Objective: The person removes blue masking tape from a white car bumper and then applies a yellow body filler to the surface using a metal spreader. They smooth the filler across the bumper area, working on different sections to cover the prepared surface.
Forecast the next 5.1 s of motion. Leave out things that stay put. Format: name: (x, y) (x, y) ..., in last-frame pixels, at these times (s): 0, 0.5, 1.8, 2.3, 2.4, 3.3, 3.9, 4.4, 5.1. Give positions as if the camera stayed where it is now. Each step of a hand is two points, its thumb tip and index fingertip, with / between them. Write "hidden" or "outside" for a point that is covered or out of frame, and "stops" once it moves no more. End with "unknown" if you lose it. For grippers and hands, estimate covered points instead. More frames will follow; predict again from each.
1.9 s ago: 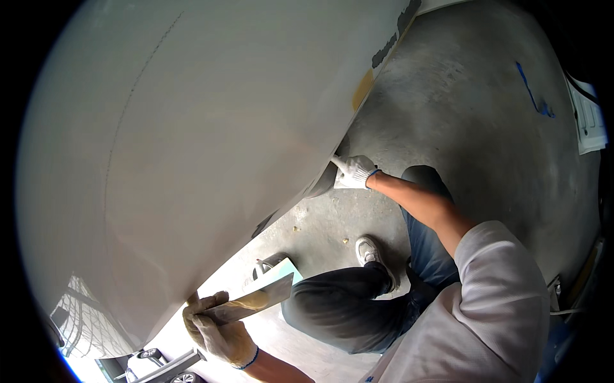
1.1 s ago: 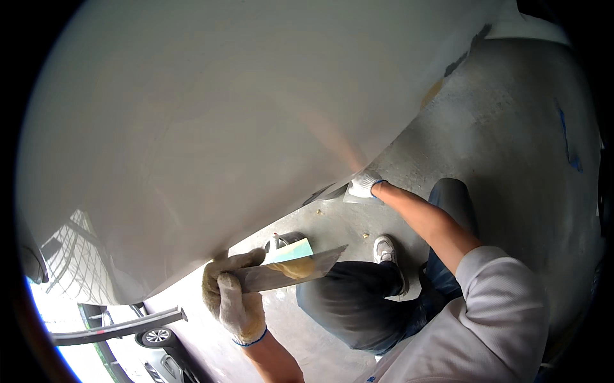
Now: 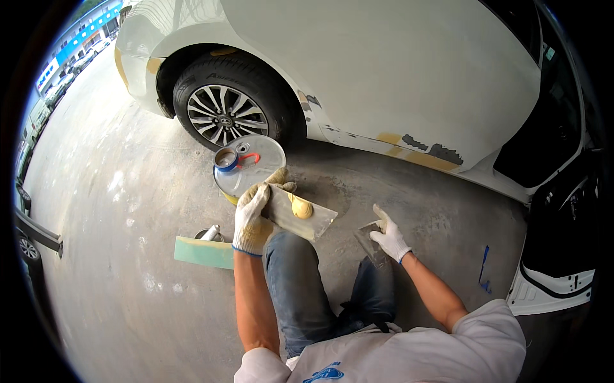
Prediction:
metal putty plate with yellow filler: (297, 213) (317, 261) (195, 290) outside hidden hidden hidden hidden hidden
metal spreader: (375, 243) (319, 202) (192, 262) outside outside hidden hidden hidden (73, 95)
metal bucket with yellow band and blue-rimmed cup on its lid: (249, 170) (249, 170) (280, 185) (216, 337) (216, 370) outside stops
left hand: (265, 185)/(279, 177) (284, 245)/(293, 237) (161, 292)/(181, 296) outside outside outside unknown
right hand: (373, 234)/(374, 208) (334, 199)/(335, 189) (342, 196)/(341, 199) (279, 338)/(282, 316) (263, 372)/(265, 351) outside (227, 161)/(247, 153) unknown

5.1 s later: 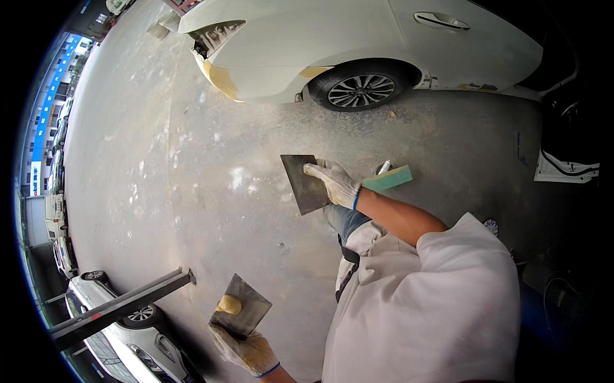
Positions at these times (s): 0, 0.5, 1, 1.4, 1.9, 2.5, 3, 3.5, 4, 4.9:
metal putty plate with yellow filler: (241, 306) (138, 192) (110, 131) (121, 87) (150, 51) (173, 58) (175, 65) (175, 58) (175, 59) (179, 56)
metal spreader: (306, 182) (181, 126) (114, 116) (125, 87) (166, 78) (184, 71) (187, 66) (187, 67) (186, 66) (174, 58)
left hand: (215, 328)/(214, 314) (120, 215)/(126, 208) (99, 138)/(105, 135) (110, 92)/(116, 91) (144, 44)/(149, 46) (176, 46)/(178, 51) (180, 54)/(181, 58) (180, 48)/(180, 52) (181, 48)/(181, 52) (185, 47)/(187, 51)
right hand: (307, 168)/(303, 168) (180, 119)/(181, 117) (116, 124)/(109, 121) (122, 97)/(118, 94) (166, 77)/(172, 76) (182, 71)/(182, 65) (183, 65)/(185, 60) (185, 67)/(186, 62) (184, 66)/(185, 61) (170, 60)/(175, 58)

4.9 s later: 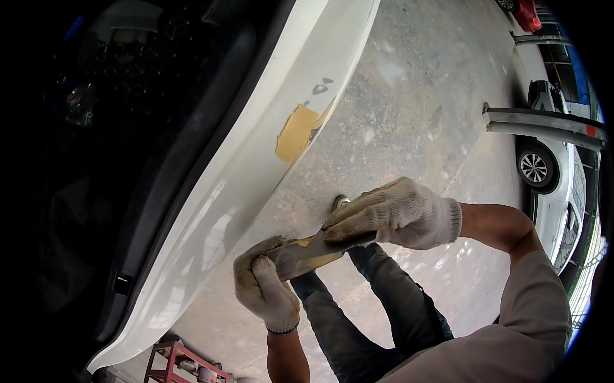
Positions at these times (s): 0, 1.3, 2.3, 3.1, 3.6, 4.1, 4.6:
metal putty plate with yellow filler: (305, 257) (298, 280) (276, 253) (289, 262) (261, 270) (272, 276) (262, 285)
metal spreader: (345, 238) (365, 134) (344, 125) (361, 150) (365, 166) (350, 103) (342, 178)
left hand: (256, 262)/(266, 248) (241, 291)/(254, 277) (230, 279)/(235, 266) (245, 280)/(251, 265) (207, 284)/(211, 265) (216, 282)/(228, 271) (209, 288)/(221, 276)
right hand: (369, 245)/(343, 228) (359, 181)/(340, 175) (336, 166)/(322, 163) (358, 200)/(348, 186) (363, 206)/(348, 197) (331, 147)/(310, 125) (332, 222)/(318, 203)

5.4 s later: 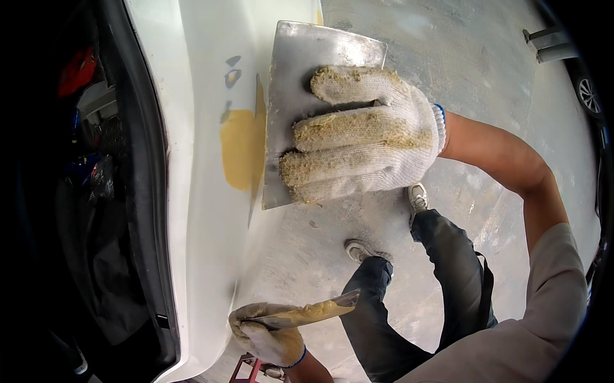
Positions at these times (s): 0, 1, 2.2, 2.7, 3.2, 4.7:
metal putty plate with yellow filler: (307, 313) (308, 282) (357, 256) (385, 215) (395, 187) (396, 156)
metal spreader: (321, 113) (332, 98) (353, 197) (405, 159) (408, 185) (404, 152)
left hand: (245, 320)/(249, 309) (257, 312)/(261, 297) (315, 303)/(312, 276) (361, 259)/(349, 243) (397, 232)/(379, 220) (404, 165)/(380, 159)
right hand: (335, 170)/(304, 182) (328, 153)/(307, 161) (373, 194)/(358, 189) (411, 143)/(404, 150) (405, 165)/(391, 163) (408, 137)/(397, 137)

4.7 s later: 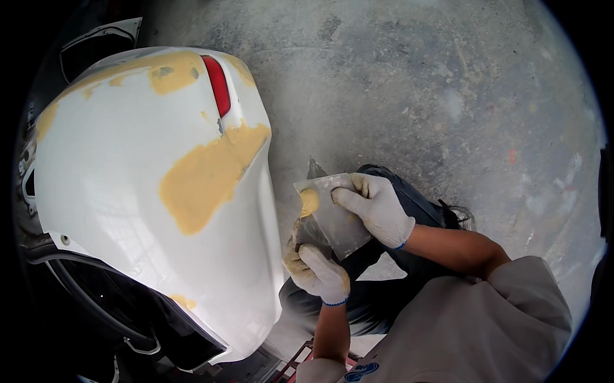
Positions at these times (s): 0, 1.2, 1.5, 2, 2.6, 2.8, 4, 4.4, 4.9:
metal putty plate with yellow filler: (307, 230) (303, 244) (277, 230) (237, 262) (268, 310) (272, 308) (268, 305) (282, 282) (262, 294)
metal spreader: (335, 213) (318, 215) (297, 175) (284, 208) (192, 191) (195, 195) (241, 196) (274, 256) (160, 163)
left hand: (300, 247)/(294, 233) (254, 255)/(260, 243) (239, 258)/(244, 242) (236, 295)/(217, 293) (260, 335)/(240, 337) (262, 332)/(242, 334) (243, 335)/(246, 324) (241, 299)/(247, 289) (229, 319)/(235, 310)
right hand: (337, 194)/(331, 193) (331, 223)/(300, 206) (323, 194)/(295, 187) (298, 214)/(278, 202) (207, 203)/(183, 199) (202, 211)/(179, 208) (239, 218)/(225, 217) (285, 261)/(257, 247) (185, 162)/(165, 159)

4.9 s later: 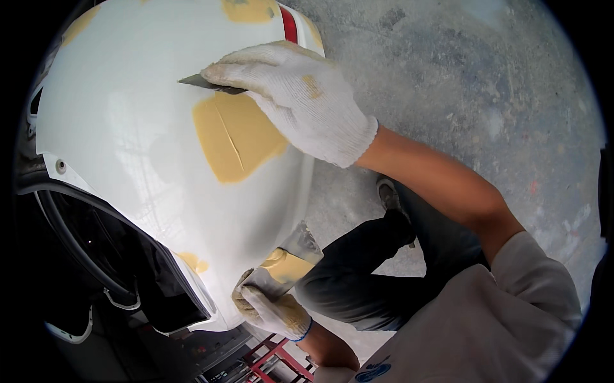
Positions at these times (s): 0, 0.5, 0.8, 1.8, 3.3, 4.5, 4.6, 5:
metal putty plate with yellow filler: (286, 264) (299, 274) (280, 259) (294, 259) (274, 235) (271, 243) (266, 244) (290, 244)
metal spreader: (223, 82) (289, 176) (331, 224) (330, 232) (316, 68) (341, 205) (319, 110) (303, 82)
left hand: (244, 289)/(249, 279) (254, 288)/(257, 278) (236, 285)/(245, 268) (244, 268)/(252, 258) (256, 267)/(238, 268) (241, 258)/(236, 253) (244, 257)/(227, 256) (252, 266)/(254, 258)
right hand: (257, 90)/(230, 79) (294, 210)/(271, 200) (336, 199)/(316, 191) (349, 223)/(327, 216) (325, 93)/(310, 75) (356, 187)/(337, 185) (345, 119)/(324, 112) (302, 96)/(283, 84)

